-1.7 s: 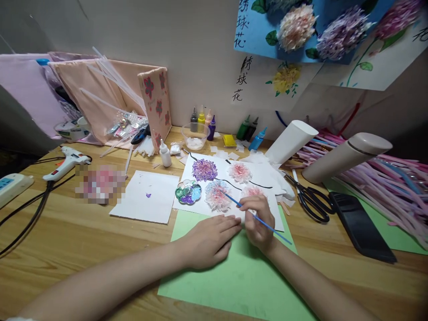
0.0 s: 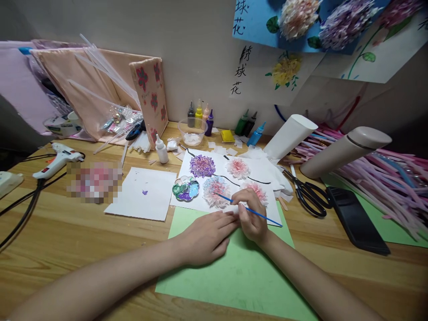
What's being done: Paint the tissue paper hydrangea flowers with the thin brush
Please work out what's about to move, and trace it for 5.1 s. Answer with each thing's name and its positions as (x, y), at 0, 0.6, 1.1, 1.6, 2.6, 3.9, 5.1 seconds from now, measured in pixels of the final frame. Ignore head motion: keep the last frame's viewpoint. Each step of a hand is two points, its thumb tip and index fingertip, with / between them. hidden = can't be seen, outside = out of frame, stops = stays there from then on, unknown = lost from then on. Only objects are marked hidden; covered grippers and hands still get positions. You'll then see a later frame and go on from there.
thin blue paintbrush: (246, 209) (220, 212) (248, 211) (251, 205) (232, 211) (233, 206) (255, 199)
left hand: (231, 240)/(242, 231) (227, 243)/(228, 240) (231, 241)/(239, 232) (231, 241)/(243, 226) (230, 241)/(235, 236) (230, 241)/(237, 233) (230, 240)/(243, 225)
right hand: (239, 206)/(232, 207) (215, 210)/(207, 208) (240, 206)/(231, 204) (245, 201)/(235, 205) (226, 208)/(215, 203) (230, 205)/(223, 203) (251, 194)/(242, 198)

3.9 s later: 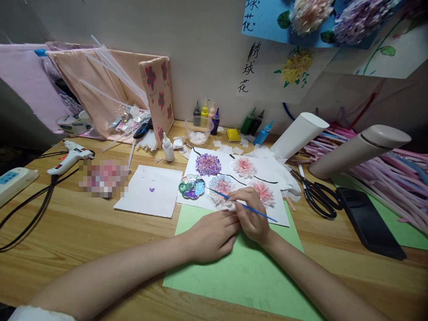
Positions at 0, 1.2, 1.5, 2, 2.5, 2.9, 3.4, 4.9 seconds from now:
thin blue paintbrush: (241, 204) (263, 197) (264, 196) (262, 199) (261, 199) (259, 200) (236, 204) (247, 204)
left hand: (237, 239)/(243, 231) (237, 238)/(249, 223) (237, 238)/(250, 224) (238, 238)/(249, 223) (238, 238)/(250, 223) (237, 238)/(250, 223) (236, 240)/(240, 235) (237, 240)/(244, 234)
right hand: (237, 203)/(230, 201) (258, 193)/(249, 197) (260, 192)/(250, 196) (256, 195)/(246, 198) (254, 195)/(245, 199) (255, 195)/(246, 200) (232, 204)/(223, 200) (241, 202)/(233, 203)

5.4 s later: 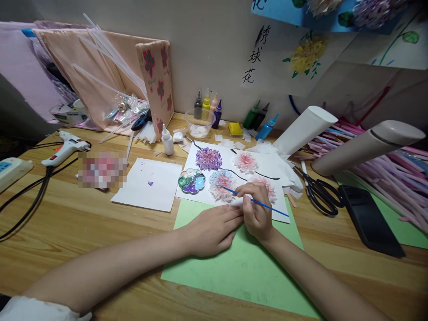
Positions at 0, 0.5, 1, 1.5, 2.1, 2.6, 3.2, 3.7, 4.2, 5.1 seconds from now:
thin blue paintbrush: (253, 200) (245, 204) (247, 210) (242, 208) (242, 207) (229, 205) (250, 199) (254, 195) (257, 201) (253, 199)
left hand: (236, 235)/(246, 227) (237, 236)/(241, 231) (236, 235)/(241, 231) (236, 235)/(239, 231) (235, 235)/(238, 231) (234, 236)/(236, 231) (236, 235)/(246, 227) stops
right hand: (246, 197)/(238, 198) (239, 201)/(231, 200) (239, 204)/(231, 206) (235, 202)/(228, 204) (234, 202)/(227, 203) (225, 203)/(217, 200) (243, 196)/(235, 195) (248, 193)/(241, 195) stops

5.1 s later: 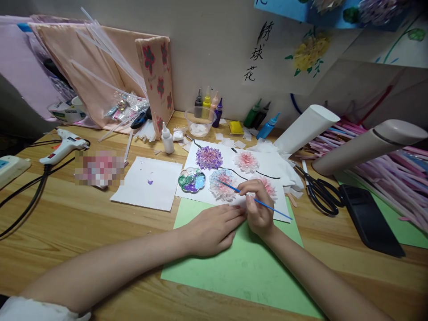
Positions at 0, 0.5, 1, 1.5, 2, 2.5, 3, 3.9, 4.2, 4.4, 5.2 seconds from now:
thin blue paintbrush: (254, 199) (256, 200) (251, 205) (251, 202) (257, 203) (256, 210) (231, 199) (257, 208) (244, 215) (237, 223) (239, 216)
left hand: (238, 234)/(247, 225) (238, 234)/(248, 223) (238, 234)/(245, 227) (237, 234)/(246, 227) (238, 234)/(247, 226) (237, 235)/(243, 228) (235, 236)/(238, 231) (237, 235)/(244, 228) (234, 236)/(236, 232) (231, 240)/(230, 239) (232, 237)/(230, 236)
right hand: (247, 195)/(239, 196) (249, 196)/(242, 199) (245, 200)/(239, 203) (244, 197)/(238, 201) (248, 197)/(241, 201) (243, 204)/(237, 205) (230, 200)/(219, 195) (246, 203)/(241, 205) (235, 208)/(228, 209) (229, 214)/(223, 215) (231, 210)/(225, 211)

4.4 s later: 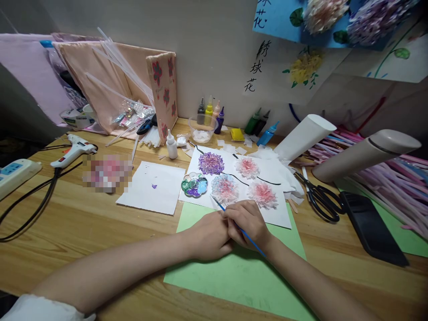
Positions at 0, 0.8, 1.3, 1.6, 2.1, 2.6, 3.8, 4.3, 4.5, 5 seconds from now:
thin blue paintbrush: (239, 227) (240, 221) (243, 224) (241, 223) (239, 222) (240, 222) (230, 213) (243, 208) (261, 207) (258, 210)
left hand: (232, 245)/(232, 244) (234, 242)/(232, 241) (234, 241)/(236, 239) (233, 243)/(233, 241) (233, 243)/(234, 242) (233, 243)/(235, 242) (232, 241)/(234, 237) (238, 240)/(243, 235) (239, 239)/(249, 229) (239, 238)/(248, 231)
right hand: (231, 218)/(225, 219) (233, 214)/(227, 215) (235, 216)/(228, 216) (233, 215)/(227, 216) (232, 214)/(225, 214) (232, 214)/(226, 214) (227, 211)/(217, 206) (239, 207)/(229, 204) (251, 202)/(243, 206) (248, 202)/(240, 207)

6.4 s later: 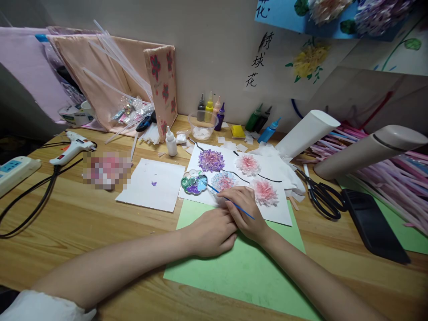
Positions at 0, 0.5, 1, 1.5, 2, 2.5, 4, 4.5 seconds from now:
thin blue paintbrush: (229, 201) (247, 200) (256, 212) (265, 219) (256, 210) (258, 213) (229, 206) (261, 200)
left hand: (236, 237)/(236, 234) (239, 237)/(247, 228) (240, 236)/(248, 228) (240, 235)/(250, 225) (239, 236)/(249, 227) (239, 236)/(246, 229) (235, 237)/(237, 234) (239, 232)/(249, 218)
right hand: (228, 202)/(219, 198) (247, 201)/(236, 198) (251, 204)/(243, 212) (258, 210)/(248, 216) (252, 203)/(242, 209) (250, 205)/(241, 210) (227, 207)/(217, 199) (251, 197)/(244, 193)

